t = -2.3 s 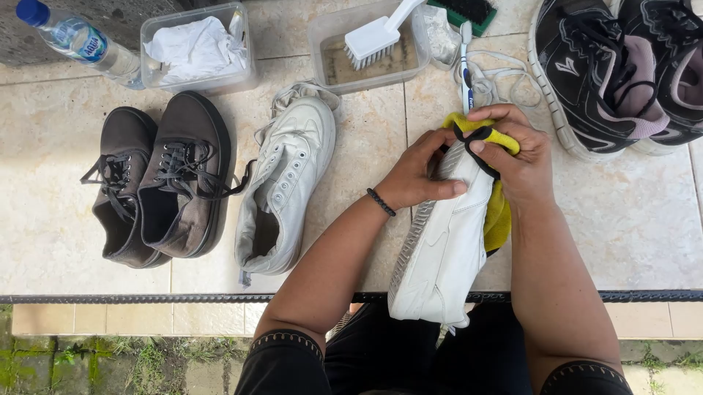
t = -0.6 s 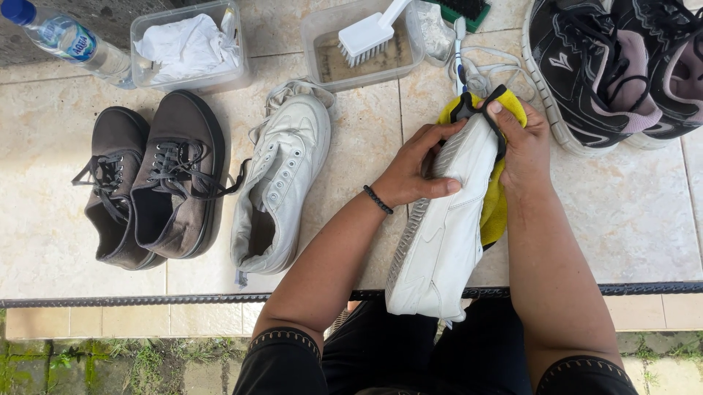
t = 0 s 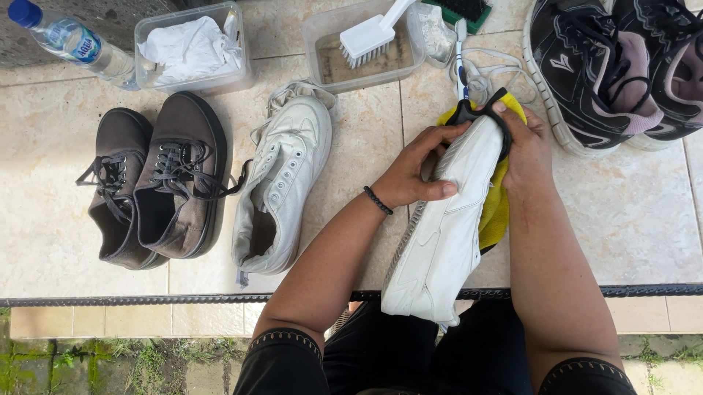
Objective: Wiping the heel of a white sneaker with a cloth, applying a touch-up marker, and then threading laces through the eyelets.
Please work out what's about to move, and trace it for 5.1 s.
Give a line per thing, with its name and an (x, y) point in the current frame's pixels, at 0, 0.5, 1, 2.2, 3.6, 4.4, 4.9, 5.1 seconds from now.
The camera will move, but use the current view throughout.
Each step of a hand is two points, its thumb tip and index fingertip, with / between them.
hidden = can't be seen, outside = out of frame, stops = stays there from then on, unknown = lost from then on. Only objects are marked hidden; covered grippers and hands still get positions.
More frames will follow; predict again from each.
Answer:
left hand: (457, 194)/(467, 129) (459, 187)/(460, 120) (458, 177)/(453, 118) (462, 179)/(456, 119) (453, 184)/(453, 116) stops
right hand: (499, 108)/(493, 109) (484, 121)/(480, 113) (472, 120)/(468, 114) (474, 121)/(473, 117) (499, 102)/(481, 99) (483, 109)/(474, 102) (470, 123)/(467, 109) (472, 114)/(466, 100)

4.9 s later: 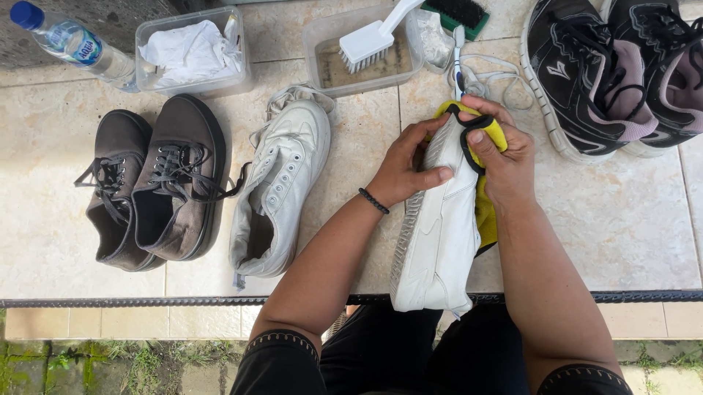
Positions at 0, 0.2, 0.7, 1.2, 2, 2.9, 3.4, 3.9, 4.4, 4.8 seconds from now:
white sneaker: (438, 216) (437, 217) (436, 217) (438, 205) (436, 205) (436, 207) (434, 207) (435, 208) (433, 211) (427, 197)
yellow cloth with black trim: (484, 176) (484, 175) (483, 173) (478, 172) (481, 172) (480, 173) (478, 172) (474, 175) (473, 168) (473, 132)
left hand: (453, 178)/(448, 119) (453, 183)/(449, 122) (452, 182)/(447, 122) (448, 170)/(440, 113) (446, 174)/(443, 112) (442, 177)/(442, 114) (443, 180)/(443, 115) (444, 176)/(442, 115) (437, 182)/(438, 115) (424, 163)/(419, 103)
right hand: (468, 127)/(464, 113) (470, 118)/(463, 104) (468, 127)/(465, 107) (461, 125)/(469, 113) (484, 114)/(481, 113) (476, 115)/(474, 106) (489, 113)/(482, 113) (469, 110)/(468, 120) (477, 93)/(463, 105) (466, 124)/(454, 119)

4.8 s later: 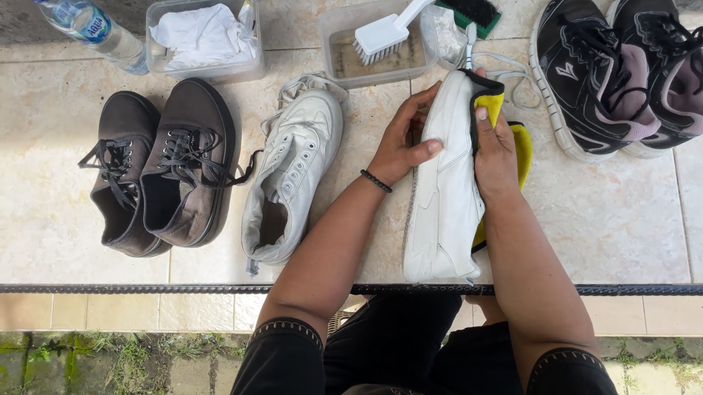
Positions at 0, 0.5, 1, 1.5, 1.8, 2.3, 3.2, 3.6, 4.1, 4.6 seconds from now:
white sneaker: (445, 181) (440, 181) (435, 189) (430, 189) (425, 187) (423, 185) (419, 176) (422, 174) (419, 159) (440, 155)
yellow cloth with black trim: (493, 118) (485, 156) (489, 175) (485, 179) (486, 180) (484, 178) (479, 174) (478, 174) (475, 170) (482, 127)
left hand: (445, 146)/(442, 86) (431, 150)/(445, 97) (432, 154)/(451, 111) (431, 146)/(452, 113) (421, 141)/(445, 114) (423, 139)/(443, 112) (407, 128)/(426, 108) (403, 123)/(423, 124) (404, 114)/(421, 105) (430, 116)/(430, 76)
right hand: (488, 110)/(475, 105) (472, 117)/(485, 72) (473, 139)/(489, 75) (470, 148)/(485, 75) (479, 141)/(489, 76) (477, 138)/(490, 74) (467, 129)/(486, 72) (470, 124)/(491, 76) (463, 131)/(478, 81) (467, 132)/(460, 97)

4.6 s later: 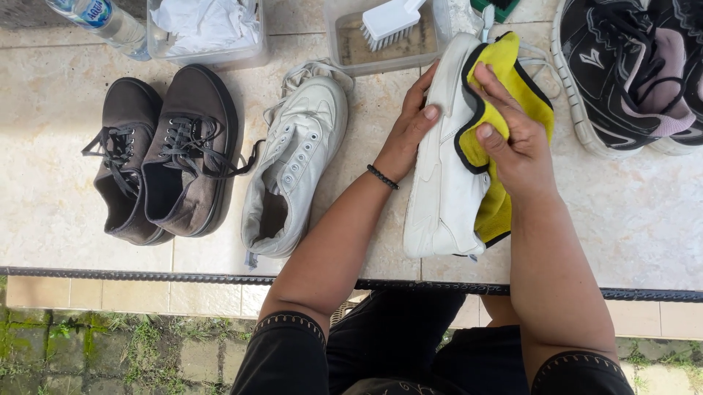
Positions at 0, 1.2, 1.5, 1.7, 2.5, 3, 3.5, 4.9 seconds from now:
white sneaker: (447, 151) (441, 148) (438, 150) (436, 150) (447, 150) (447, 152) (442, 150) (436, 141)
yellow cloth with black trim: (492, 123) (486, 135) (479, 134) (480, 138) (488, 139) (487, 144) (484, 145) (479, 158)
left hand: (437, 111)/(439, 67) (441, 113)/(425, 62) (430, 107)/(424, 65) (430, 105)/(422, 67) (451, 124)/(440, 67) (448, 127)/(444, 72) (443, 118)/(431, 67) (435, 116)/(412, 64)
right hand: (475, 129)/(470, 91) (455, 139)/(479, 110) (449, 152)/(452, 130) (448, 178)/(440, 155) (453, 141)/(469, 135) (453, 154)/(463, 139) (447, 160)/(459, 144) (441, 170)/(447, 154)

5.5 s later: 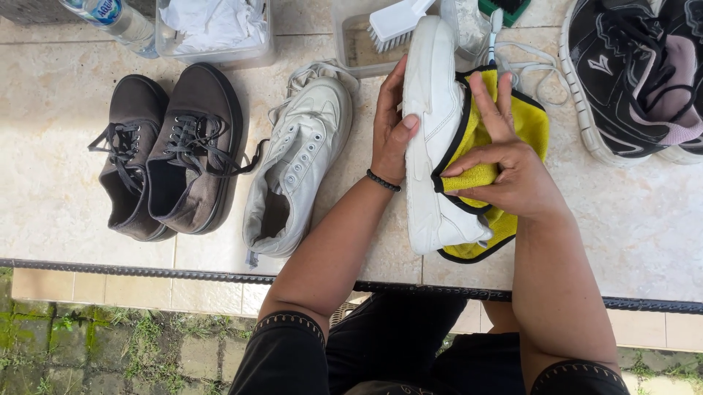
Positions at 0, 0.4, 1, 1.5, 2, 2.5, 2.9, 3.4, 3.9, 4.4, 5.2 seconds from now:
white sneaker: (434, 137) (448, 146) (438, 137) (447, 150) (439, 141) (449, 151) (445, 167) (451, 193) (453, 198) (457, 196) (453, 145)
yellow cloth with black trim: (483, 165) (496, 146) (490, 163) (495, 167) (487, 167) (494, 166) (511, 166) (517, 167) (512, 163) (520, 175) (501, 173)
left hand: (417, 123)/(407, 62) (443, 134)/(442, 73) (421, 123)/(417, 71) (411, 118)/(409, 72) (424, 122)/(423, 75) (437, 131)/(437, 81) (441, 129)/(443, 91) (466, 156)/(484, 113) (470, 159)/(484, 113) (468, 161)/(486, 115) (410, 110)/(438, 110)
right hand: (454, 193)/(446, 170) (460, 147)/(478, 141) (460, 149)/(477, 138) (451, 178)/(464, 163) (455, 150)/(473, 140) (467, 137)/(491, 132) (538, 103)/(550, 95) (527, 103)/(538, 104) (509, 112)/(515, 98) (562, 90)/(563, 61) (518, 106)/(531, 67)

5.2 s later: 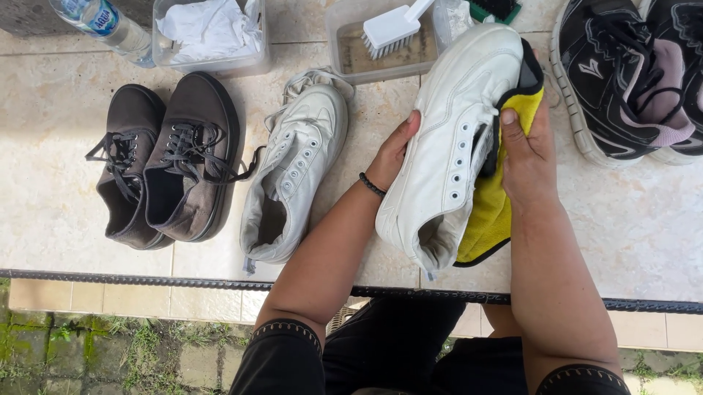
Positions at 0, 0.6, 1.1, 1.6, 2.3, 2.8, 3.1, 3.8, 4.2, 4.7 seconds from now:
white sneaker: (448, 148) (405, 113) (381, 107) (376, 105) (384, 112) (382, 120) (388, 124) (385, 122) (388, 122) (381, 117)
yellow cloth with black trim: (494, 176) (484, 169) (478, 181) (476, 186) (488, 173) (511, 148) (480, 160) (482, 171) (484, 186) (483, 170)
left hand: (405, 114)/(433, 114) (351, 103)/(399, 79) (338, 111)/(366, 69) (326, 118)/(341, 83) (414, 142)/(388, 111) (439, 144)/(425, 111) (440, 153)/(435, 107) (421, 157)/(385, 106) (378, 157)/(370, 99) (401, 153)/(362, 101)
right hand: (509, 109)/(520, 71) (470, 153)/(452, 123) (453, 166)/(446, 130) (448, 169)/(449, 110) (538, 131)/(530, 98) (468, 132)/(478, 82) (494, 115)/(512, 69) (490, 118)/(533, 67) (498, 154)/(509, 70) (490, 109)/(510, 87)

